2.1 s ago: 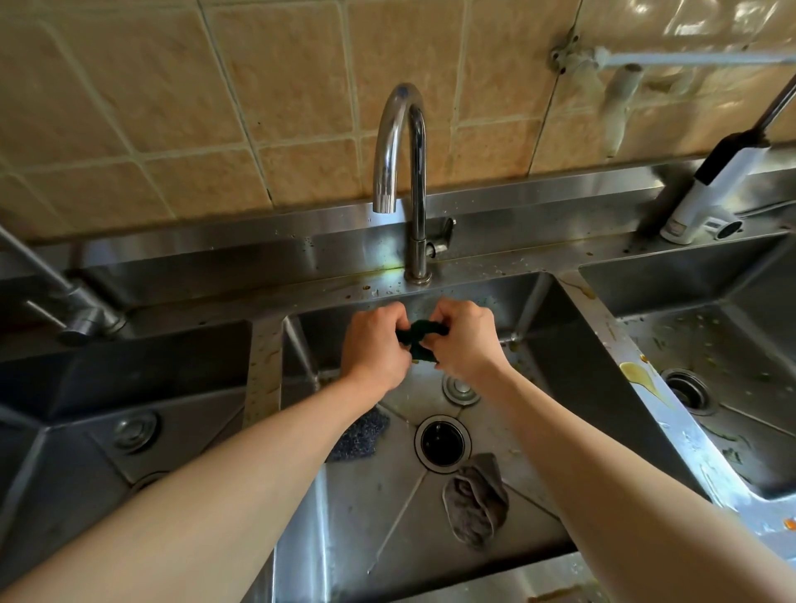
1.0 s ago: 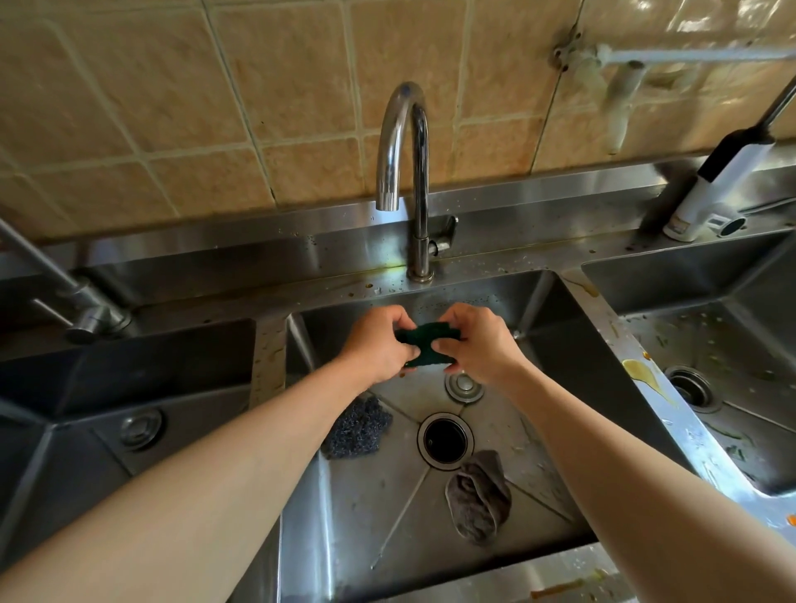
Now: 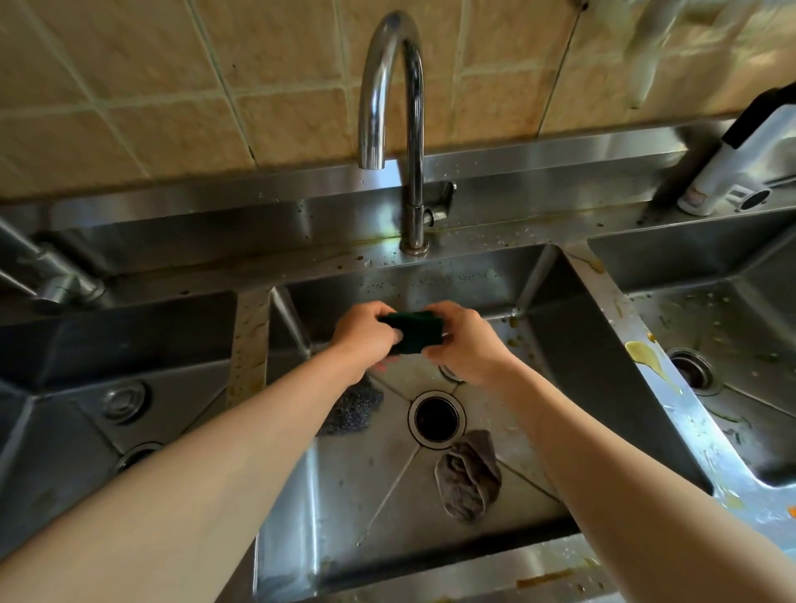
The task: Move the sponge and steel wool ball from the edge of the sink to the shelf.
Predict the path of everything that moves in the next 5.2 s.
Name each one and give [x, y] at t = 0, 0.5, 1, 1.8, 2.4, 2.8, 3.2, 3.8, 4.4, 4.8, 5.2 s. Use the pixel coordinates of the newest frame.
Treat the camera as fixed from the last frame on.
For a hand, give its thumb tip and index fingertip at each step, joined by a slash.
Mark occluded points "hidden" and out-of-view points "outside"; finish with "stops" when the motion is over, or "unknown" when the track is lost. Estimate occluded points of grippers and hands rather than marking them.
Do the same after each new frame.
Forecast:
dark green sponge: [412, 332] [404, 327] [414, 326] [404, 330] [405, 339] [416, 379] [430, 382] [430, 383] [445, 349] [454, 387] [454, 399]
steel wool ball: [350, 407] [350, 407] [350, 407] [350, 407] [350, 407] [350, 407] [345, 349] [363, 361] [375, 310] [393, 355] [393, 375]
left hand: [397, 333]/[404, 322] [386, 325]/[388, 319] [394, 325]/[397, 310] [386, 339]/[390, 325] [367, 365]/[362, 315] [360, 384]/[360, 362] [347, 400]/[340, 382] [348, 411]/[342, 387] [371, 362]/[368, 348] [376, 398]/[370, 379] [373, 402]/[375, 388]
right hand: [426, 348]/[420, 317] [412, 322]/[414, 314] [432, 321]/[428, 319] [417, 335]/[422, 325] [408, 347]/[408, 323] [417, 388]/[422, 370] [431, 392]/[443, 382] [430, 390]/[434, 379] [443, 354]/[453, 345] [455, 394]/[467, 390] [456, 403]/[472, 400]

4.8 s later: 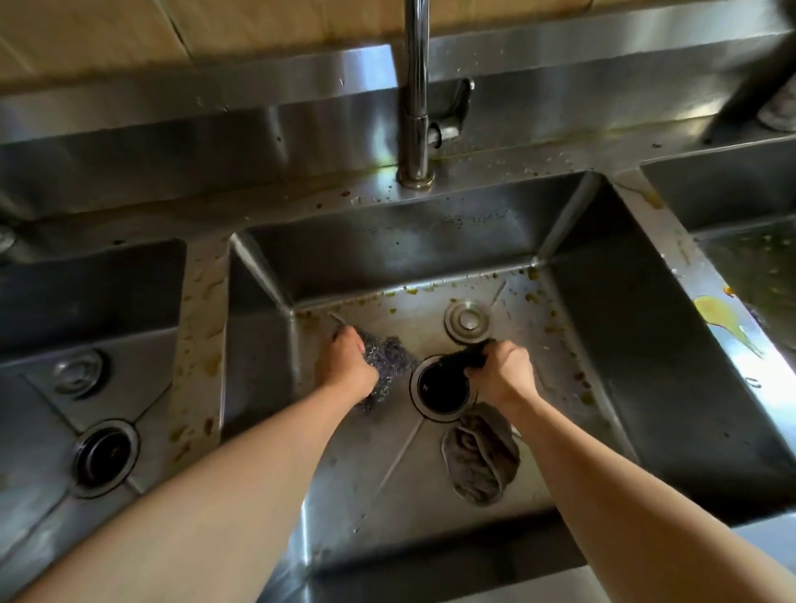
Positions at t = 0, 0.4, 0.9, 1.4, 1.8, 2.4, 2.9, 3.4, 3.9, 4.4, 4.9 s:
dark green sponge: [465, 359] [465, 373] [455, 367] [456, 369] [463, 381] [442, 358] [371, 275] outside hidden hidden hidden
steel wool ball: [379, 367] [375, 391] [373, 384] [360, 373] [334, 415] [353, 383] [224, 344] outside hidden hidden hidden
left hand: [370, 374]/[362, 352] [366, 379]/[368, 363] [348, 379]/[358, 365] [350, 373]/[342, 359] [334, 384]/[332, 373] [342, 355]/[324, 349] [205, 318]/[188, 289] outside unknown
right hand: [467, 368]/[480, 362] [468, 379]/[485, 373] [457, 363]/[474, 362] [457, 377]/[473, 373] [468, 388]/[487, 380] [452, 376]/[444, 349] [393, 276]/[376, 252] [45, 267]/[66, 155] unknown

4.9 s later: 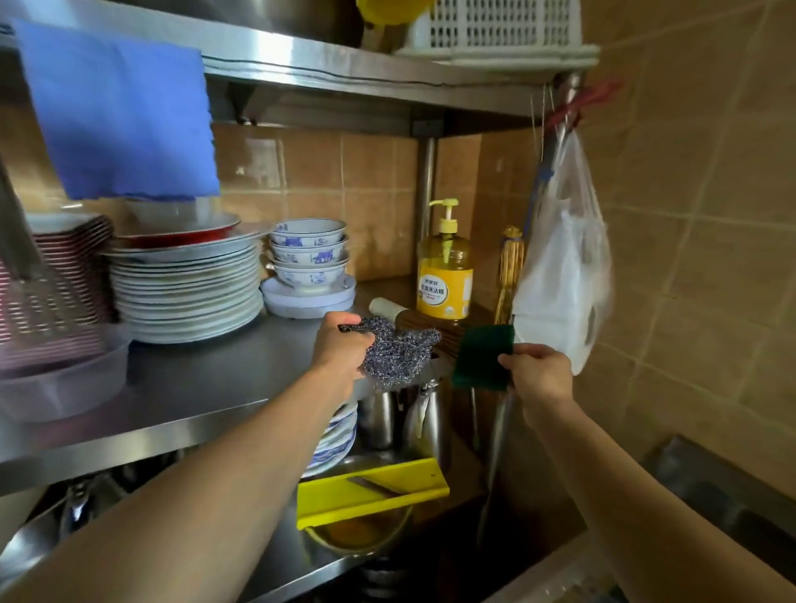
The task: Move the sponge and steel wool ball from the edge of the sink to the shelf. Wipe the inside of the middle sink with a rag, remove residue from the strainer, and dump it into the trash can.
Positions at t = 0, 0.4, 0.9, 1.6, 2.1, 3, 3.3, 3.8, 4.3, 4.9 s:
dark green sponge: [484, 357] [465, 310] [427, 300] [379, 311] [377, 307] [377, 314] [377, 314] hidden hidden hidden
steel wool ball: [393, 352] [383, 307] [391, 315] [380, 331] [380, 331] [380, 331] [380, 331] hidden hidden hidden
left hand: [372, 336]/[362, 320] [373, 305]/[361, 294] [386, 326]/[383, 317] [358, 317]/[362, 311] [362, 325]/[364, 316] [494, 430]/[498, 411] outside/[642, 575] outside unknown
right hand: [503, 359]/[509, 349] [489, 314]/[492, 305] [447, 302]/[452, 293] [396, 301]/[397, 297] [394, 300]/[406, 285] [526, 452]/[576, 417] outside unknown

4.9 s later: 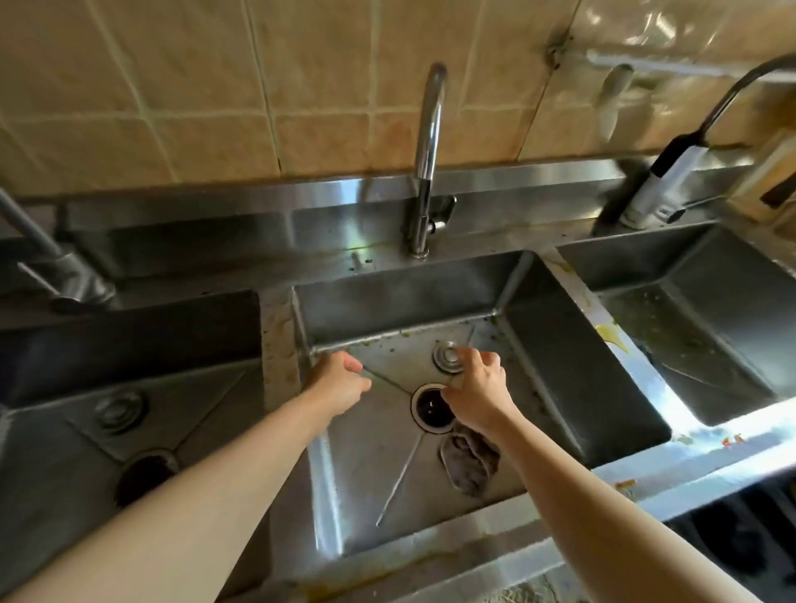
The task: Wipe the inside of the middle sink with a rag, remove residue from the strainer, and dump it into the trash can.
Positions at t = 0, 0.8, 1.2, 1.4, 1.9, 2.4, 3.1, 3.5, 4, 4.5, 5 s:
gray-brown rag: [469, 460] [473, 450] [485, 421] [504, 379] [504, 336] [497, 347] [491, 342] [492, 310] [449, 350] [480, 318] [410, 341]
round metal drain cover: [449, 357] [449, 357] [449, 357] [449, 357] [454, 356] [438, 383] [442, 373] [428, 355] [408, 366] [395, 364] [394, 367]
left hand: [366, 378]/[361, 365] [386, 407]/[378, 399] [418, 380]/[405, 368] [453, 367]/[440, 345] [462, 374]/[447, 337] [426, 403]/[441, 381] [443, 385]/[454, 367] [441, 370]/[421, 332] [424, 379]/[400, 343] [412, 378]/[386, 343] [409, 381]/[385, 346]
right hand: [452, 389]/[456, 352] [454, 465]/[462, 419] [465, 411]/[477, 403] [490, 370]/[498, 362] [498, 335]/[499, 325] [492, 346]/[496, 336] [491, 344]/[495, 331] [491, 311]/[499, 295] [453, 370]/[439, 343] [483, 324]/[484, 311] [409, 357]/[400, 335]

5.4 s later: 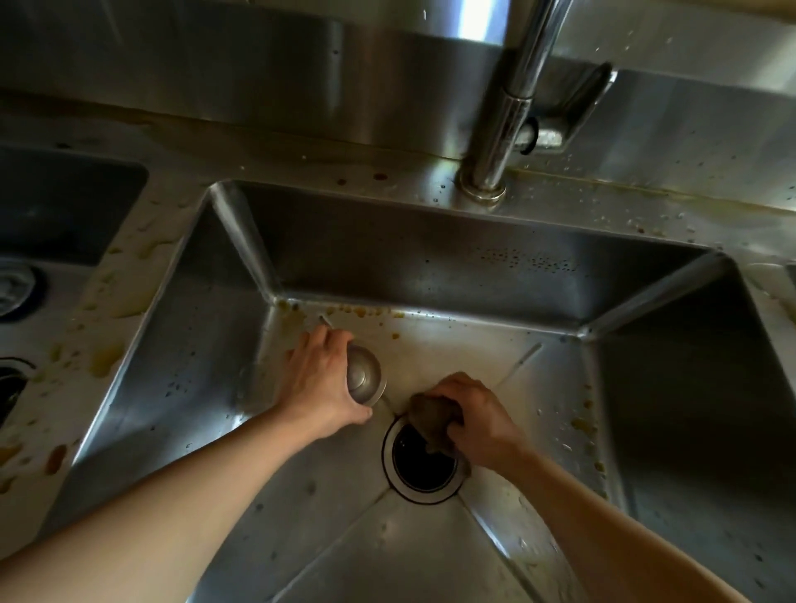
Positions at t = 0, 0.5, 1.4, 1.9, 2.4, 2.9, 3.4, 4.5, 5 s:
gray-brown rag: [434, 420] [387, 399] [442, 446] [581, 399] [452, 448] [546, 474] [563, 531] outside [430, 475]
round metal drain cover: [356, 375] [333, 374] [428, 350] [444, 355] stops
left hand: [378, 407]/[355, 329] [353, 404]/[329, 335] [435, 381]/[424, 319] [444, 390]/[440, 327] [360, 449]/[385, 397] [355, 462]/[384, 405] [343, 498]/[369, 435] [316, 566]/[363, 492] [363, 547]/[361, 481]
right hand: [456, 422]/[423, 394] [400, 409]/[379, 393] [457, 450]/[433, 419] [576, 422]/[582, 378] [463, 468]/[465, 407] [520, 507]/[560, 457] [573, 526]/[584, 501] outside [430, 487]/[464, 449]

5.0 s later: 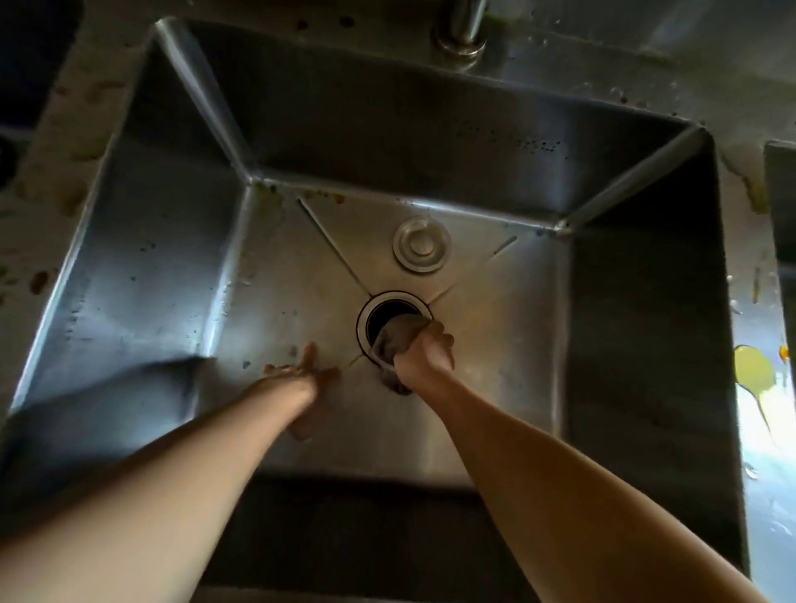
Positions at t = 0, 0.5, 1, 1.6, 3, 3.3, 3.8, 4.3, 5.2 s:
gray-brown rag: [399, 348] [345, 426] [335, 365] [209, 425] [310, 285] [264, 195] [358, 273] [276, 176] [369, 304]
left hand: [337, 400]/[338, 352] [222, 410]/[276, 366] [221, 395]/[245, 376] [88, 315]/[138, 291] [113, 163]/[121, 43] [153, 116]/outside [150, 123]/[147, 13] [180, 111]/outside [185, 155]/[165, 36]
right hand: [397, 356]/[432, 329] [365, 473]/[316, 461] [354, 388]/[320, 354] [224, 449]/[200, 441] [314, 284]/[325, 263] [235, 215]/[240, 182] [338, 303]/[350, 288] [264, 196]/[259, 174] [364, 307]/[359, 280]

